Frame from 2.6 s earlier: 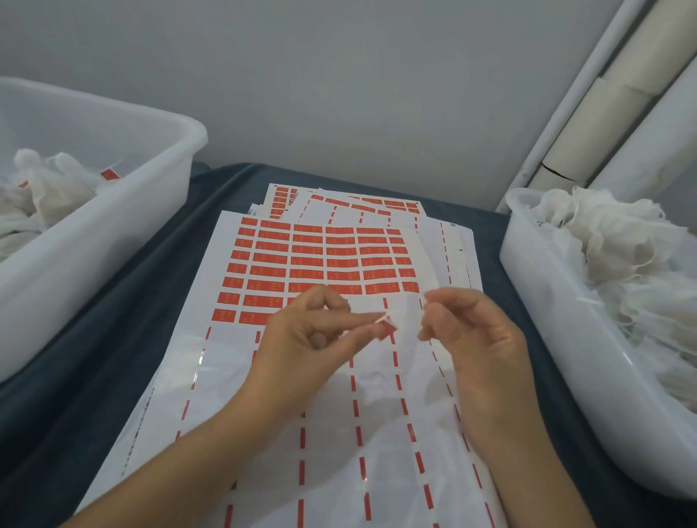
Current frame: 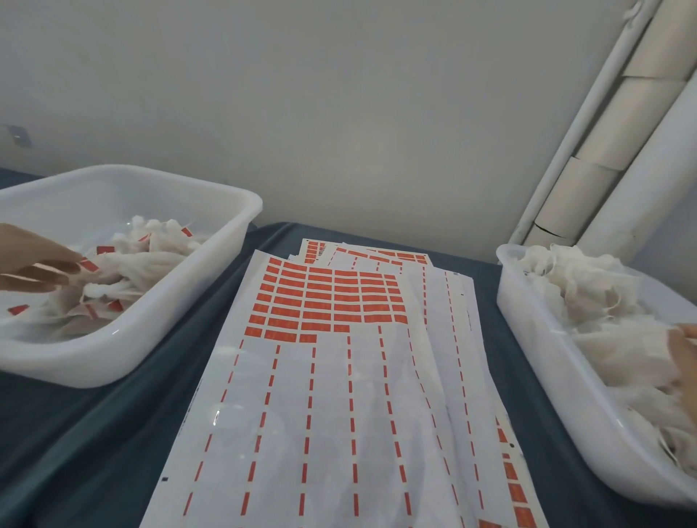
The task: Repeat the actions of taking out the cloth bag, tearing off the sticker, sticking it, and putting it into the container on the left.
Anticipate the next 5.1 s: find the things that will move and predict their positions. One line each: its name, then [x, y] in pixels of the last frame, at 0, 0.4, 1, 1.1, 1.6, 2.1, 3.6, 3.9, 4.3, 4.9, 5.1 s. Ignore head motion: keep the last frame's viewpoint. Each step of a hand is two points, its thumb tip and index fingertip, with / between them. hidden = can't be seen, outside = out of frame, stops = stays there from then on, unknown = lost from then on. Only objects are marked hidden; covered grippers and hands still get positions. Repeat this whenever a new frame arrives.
white cloth bag: hidden [478, 276] [348, 372] [350, 375] [331, 348] [337, 379] [347, 380] [357, 386] [355, 388] [352, 379] [349, 387]

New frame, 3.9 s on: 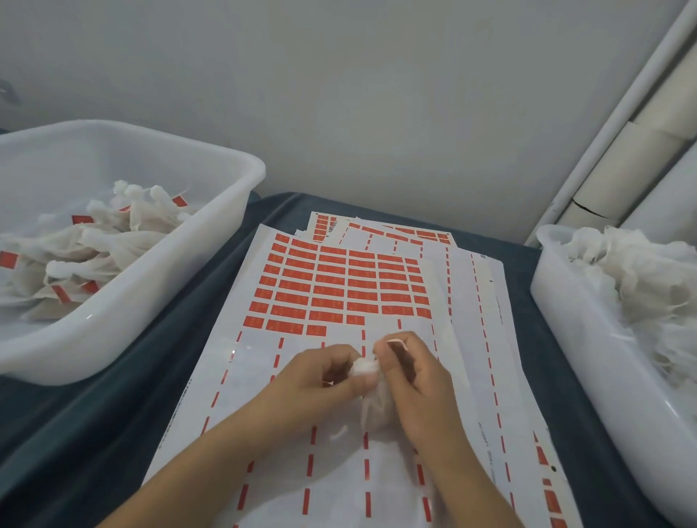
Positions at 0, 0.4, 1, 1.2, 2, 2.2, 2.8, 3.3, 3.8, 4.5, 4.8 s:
white cloth bag: [374, 395] [371, 398] [368, 389] [364, 400] [370, 376] [370, 376] [347, 383] [220, 369] [268, 379] [287, 387] [287, 388]
sheet of red stickers: [320, 376] [320, 376] [320, 376] [320, 376] [320, 376] [320, 376] [320, 376] [325, 374] [379, 374] [403, 362] [402, 362]
left hand: [379, 368]/[373, 376] [376, 367]/[376, 371] [355, 350]/[346, 341] [364, 354]/[355, 335] [370, 364]/[355, 353] [364, 357]/[365, 366] [302, 295]/[320, 307] [249, 313]/[219, 301] [306, 314]/[307, 324] [326, 325]/[334, 327] [323, 326]/[321, 338]
right hand: [374, 343]/[373, 348] [373, 353]/[355, 354] [359, 362]/[343, 360] [369, 366]/[342, 363] [373, 347]/[352, 345] [372, 351]/[354, 339] [362, 356]/[356, 324] [349, 353]/[348, 343] [333, 338]/[338, 315] [332, 334]/[328, 316] [336, 331]/[331, 318]

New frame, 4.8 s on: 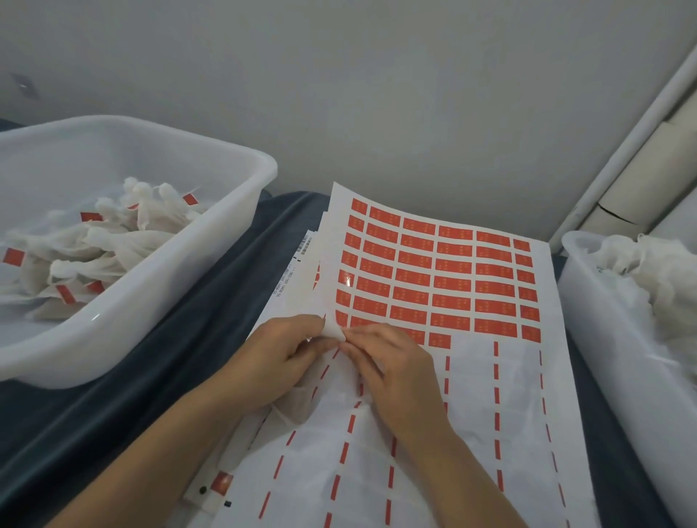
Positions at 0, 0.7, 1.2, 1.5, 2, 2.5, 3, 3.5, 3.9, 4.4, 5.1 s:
white cloth bag: [294, 401] [273, 374] [286, 397] [287, 409] [291, 407] [290, 398] [292, 401] stops
sheet of red stickers: [416, 378] [390, 391] stops
red sticker: [347, 335] [403, 309] [339, 296] [352, 283] [395, 271] [370, 311] [353, 327] [359, 328] [354, 330] [348, 327] [355, 336]
left hand: [333, 335]/[330, 349] [289, 280]/[288, 288] [300, 280]/[334, 290] [310, 285]/[353, 306] [352, 332]/[354, 324] [337, 315]/[341, 320] [346, 331]/[354, 326] [352, 332]/[359, 334] [351, 328]/[353, 338] [343, 319]/[342, 336] [350, 333]/[352, 337]
right hand: [347, 342]/[342, 327] [413, 306]/[406, 298] [305, 355]/[310, 323] [326, 346]/[323, 305] [357, 325]/[357, 320] [372, 318]/[372, 300] [359, 330]/[348, 322] [364, 329]/[356, 328] [364, 328]/[357, 324] [372, 319]/[354, 314] [367, 328]/[353, 328]

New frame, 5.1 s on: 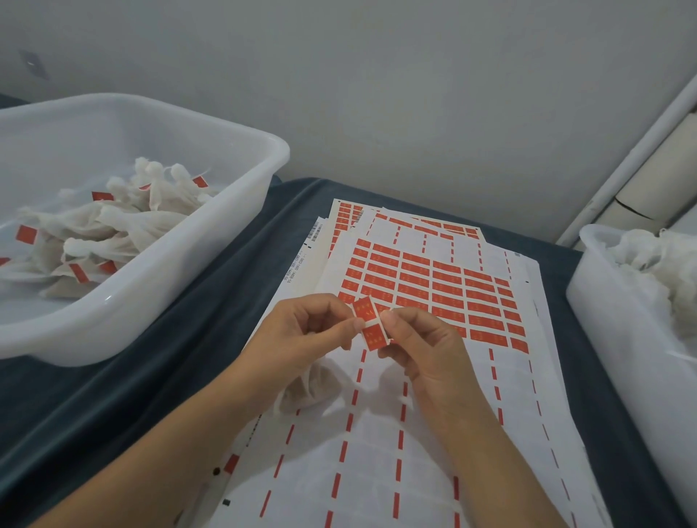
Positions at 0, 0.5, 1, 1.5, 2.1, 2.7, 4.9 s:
white cloth bag: [308, 388] [308, 387] [308, 382] [309, 376] [315, 386] [321, 389] [172, 188]
red sticker: [370, 323] [369, 324] [375, 328] [363, 310] [368, 313] [356, 306] [159, 157]
left hand: [366, 320]/[367, 325] [367, 320]/[365, 325] [373, 339]/[369, 302] [360, 308]/[370, 298] [359, 311]/[372, 303] [353, 297]/[357, 315] [475, 331]/[472, 304]
right hand: [383, 316]/[368, 316] [385, 319]/[369, 318] [391, 313]/[373, 311] [405, 295]/[405, 295] [380, 319]/[371, 305] [367, 316]/[383, 296] outside

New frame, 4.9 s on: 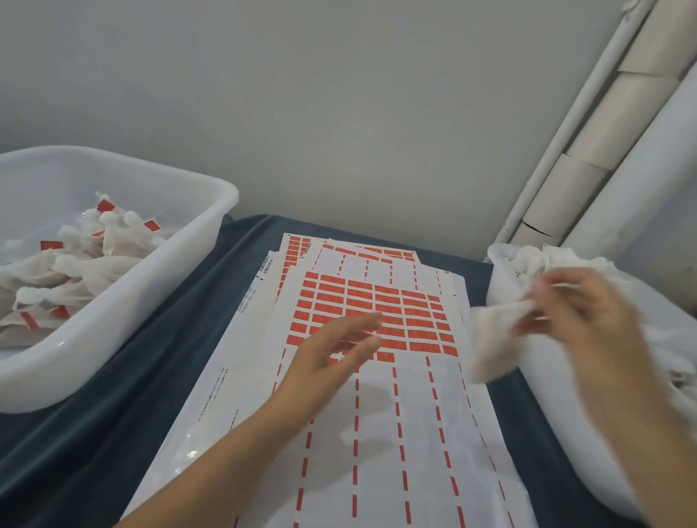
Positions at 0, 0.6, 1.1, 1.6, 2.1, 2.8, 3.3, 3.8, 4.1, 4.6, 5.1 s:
white cloth bag: [497, 341] [331, 354] [356, 370] [303, 323] [367, 380] [363, 382] [356, 390] [372, 381] [372, 381] [369, 387] [354, 409]
left hand: [392, 335]/[390, 314] [367, 342]/[368, 339] [359, 331]/[370, 360] [332, 315]/[345, 336] [375, 366]/[372, 371] [361, 361]/[369, 367] [355, 345]/[347, 325] [364, 329]/[347, 305] [370, 364]/[365, 360] [308, 307]/[318, 302] [317, 318]/[327, 328]
right hand: [531, 277]/[534, 278] [381, 334]/[374, 334] [424, 326]/[409, 315] [384, 339]/[374, 334] [378, 346]/[371, 342] [359, 363]/[353, 343] [360, 361]/[340, 352] [368, 352]/[349, 341] [369, 354]/[351, 338] [357, 353]/[350, 329] [333, 371]/[331, 361]

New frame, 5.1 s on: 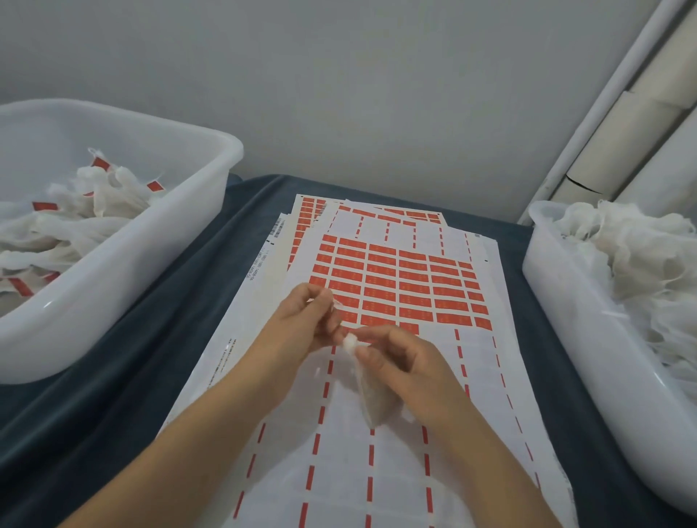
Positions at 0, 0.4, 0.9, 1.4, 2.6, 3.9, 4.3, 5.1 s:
sheet of red stickers: [375, 366] [375, 366] [375, 366] [376, 360] [404, 358] [374, 366] stops
white cloth bag: [372, 386] [300, 372] [283, 370] [267, 372] [242, 389] [330, 365] [289, 411] [304, 399]
red sticker: hidden hidden hidden hidden [357, 319] [365, 279] [388, 280] [375, 328]
left hand: [331, 286]/[342, 297] [320, 310]/[288, 283] [308, 303]/[281, 281] [313, 324]/[304, 333] [349, 331]/[342, 301] [334, 275]/[372, 293] [355, 285]/[372, 315] [368, 309]/[369, 312]
right hand: [348, 345]/[347, 333] [349, 351]/[355, 314] [350, 352]/[364, 309] [353, 344]/[360, 312] [356, 344]/[354, 320] [325, 358]/[335, 319] [350, 331]/[364, 307] [379, 325]/[374, 307]

